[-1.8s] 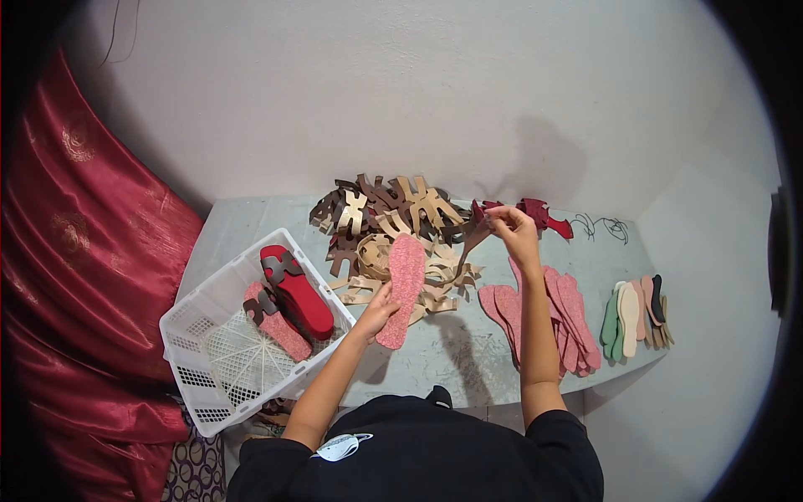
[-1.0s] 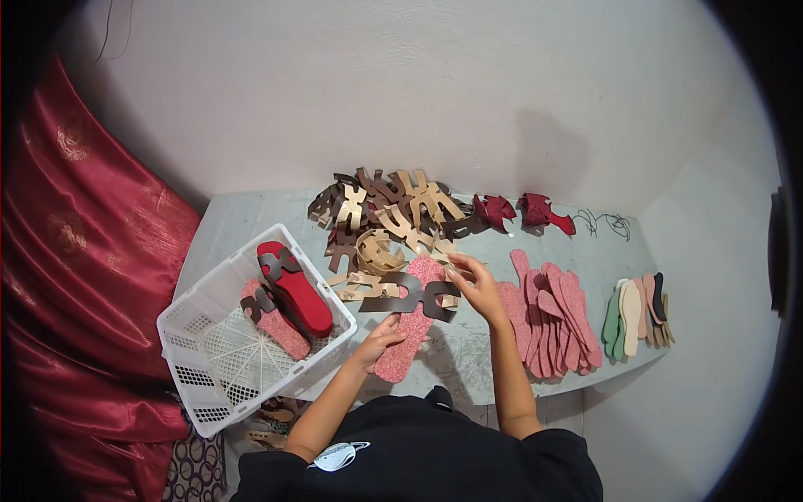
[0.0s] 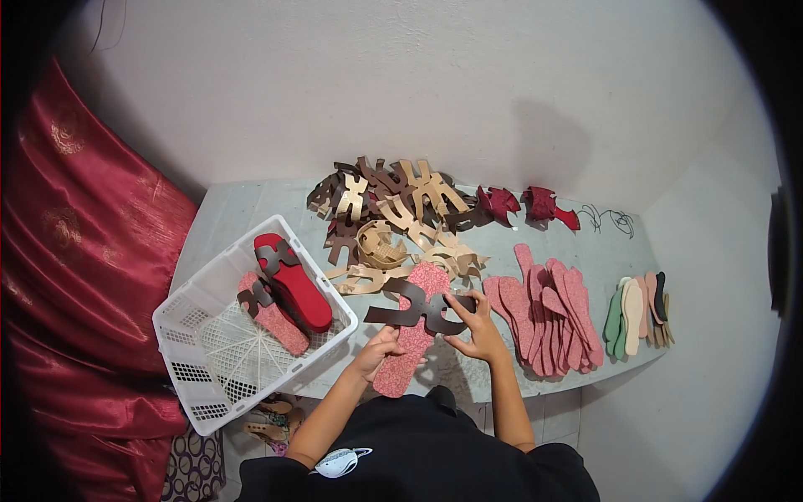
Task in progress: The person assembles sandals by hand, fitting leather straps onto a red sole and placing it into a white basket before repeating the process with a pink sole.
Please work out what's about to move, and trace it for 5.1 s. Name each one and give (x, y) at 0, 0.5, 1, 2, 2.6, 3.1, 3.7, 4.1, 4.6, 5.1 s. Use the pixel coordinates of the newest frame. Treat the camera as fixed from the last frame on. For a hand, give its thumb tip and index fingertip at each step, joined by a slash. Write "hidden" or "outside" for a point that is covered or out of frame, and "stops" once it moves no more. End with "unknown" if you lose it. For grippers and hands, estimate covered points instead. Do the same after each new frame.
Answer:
pink speckled insole: (412, 329) (412, 331) (412, 336) (406, 342) (409, 345) (410, 321) (396, 355) stops
dark brown H-shaped strap: (423, 309) (425, 304) (422, 307) (416, 313) (419, 317) (413, 299) (416, 352) stops
left hand: (404, 352)/(416, 321) (405, 355)/(413, 318) (405, 357)/(415, 318) (409, 329)/(418, 320) (411, 325)/(419, 321) (415, 315)/(417, 306) (411, 360)/(418, 344) (410, 370)/(417, 348) (406, 375)/(423, 354) (409, 370)/(423, 355)
right hand: (445, 341)/(447, 300) (446, 338)/(447, 296) (443, 340)/(440, 299) (438, 347)/(433, 307) (443, 350)/(440, 312) (446, 354)/(453, 319) (457, 385)/(454, 364) (454, 384)/(447, 367) (447, 382)/(437, 369) (446, 377)/(438, 366)

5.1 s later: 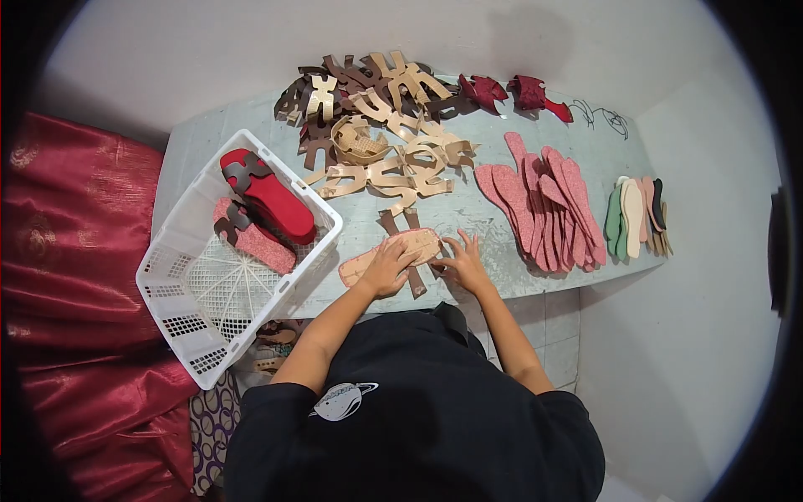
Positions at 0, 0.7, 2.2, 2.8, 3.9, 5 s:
left hand: (406, 272)/(419, 253) (402, 272)/(417, 254) (405, 276)/(416, 247) (407, 273)/(417, 244) (418, 230)/(422, 225) (410, 255)/(420, 239)
right hand: (446, 275)/(436, 264) (423, 252)/(424, 247) (428, 256)/(460, 234) (427, 256)/(471, 230) (426, 256)/(471, 230) (429, 257)/(458, 224)

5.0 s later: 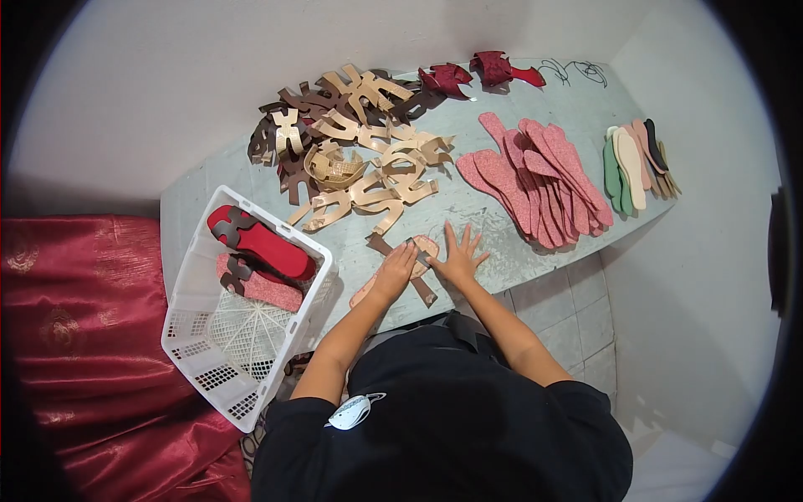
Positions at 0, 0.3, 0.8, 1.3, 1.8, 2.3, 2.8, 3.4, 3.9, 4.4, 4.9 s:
left hand: (409, 266)/(415, 248) (427, 285)/(414, 251) (428, 283)/(414, 251) (416, 289)/(420, 258) (416, 291)/(421, 261) (417, 290)/(420, 261) (404, 259)/(373, 230) (397, 243)/(370, 227) (392, 244)/(387, 233) (394, 261)/(399, 254) (394, 269)/(400, 261)
right hand: (428, 263)/(449, 223) (427, 263)/(427, 231) (426, 264)/(417, 235) (427, 273)/(427, 243) (425, 277)/(414, 239) (426, 277)/(412, 242) unknown

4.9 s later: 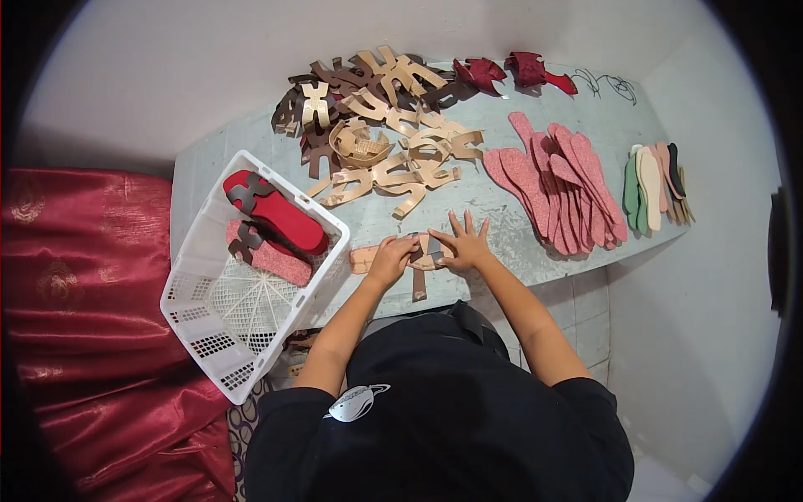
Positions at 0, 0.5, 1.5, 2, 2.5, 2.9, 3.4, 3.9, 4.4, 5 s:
left hand: (409, 254)/(416, 246) (407, 256)/(417, 245) (416, 292)/(417, 251) (421, 276)/(416, 251) (424, 272)/(415, 257) stops

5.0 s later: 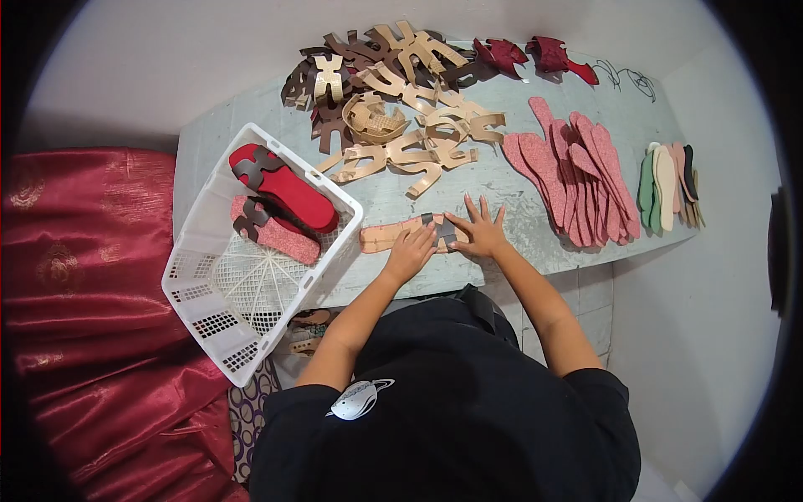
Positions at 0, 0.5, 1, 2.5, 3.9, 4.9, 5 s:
pink speckled insole: (412, 235) (412, 234) (412, 234) (408, 237) (236, 242) (274, 229) (274, 230)
dark brown H-shaped strap: (438, 230) (439, 229) (439, 229) (453, 231) (209, 225) (251, 216) (249, 216)
left hand: (434, 251)/(434, 232) (442, 255)/(437, 229) (439, 251)/(445, 232) (440, 239)/(445, 229) (209, 225)/(208, 221) (253, 214)/(251, 215) (254, 211)/(251, 212)

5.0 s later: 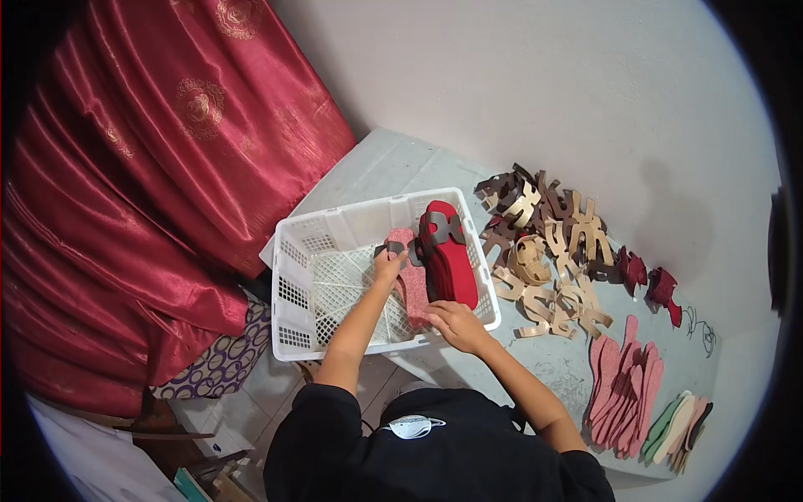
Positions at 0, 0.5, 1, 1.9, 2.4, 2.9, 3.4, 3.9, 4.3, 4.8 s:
pink speckled insole: (607, 376) (607, 376) (607, 376) (607, 376) (607, 376) (607, 376) (607, 377) (617, 357) (592, 300) (580, 296)
left hand: (408, 251)/(403, 249) (407, 254)/(394, 252) (409, 256)/(380, 239) (548, 276)/(550, 245) (593, 370)/(605, 348) (599, 377)/(597, 372) (603, 371)/(598, 373) (611, 349)/(609, 348) (584, 306)/(581, 291) (577, 300)/(573, 288)
right hand: (431, 318)/(427, 309) (421, 339)/(430, 326) (423, 339)/(432, 329) (547, 314)/(547, 305) (601, 389)/(612, 384) (594, 398)/(612, 389) (594, 400)/(611, 391) (589, 389)/(610, 377) (587, 336)/(598, 319) (611, 278)/(613, 265)

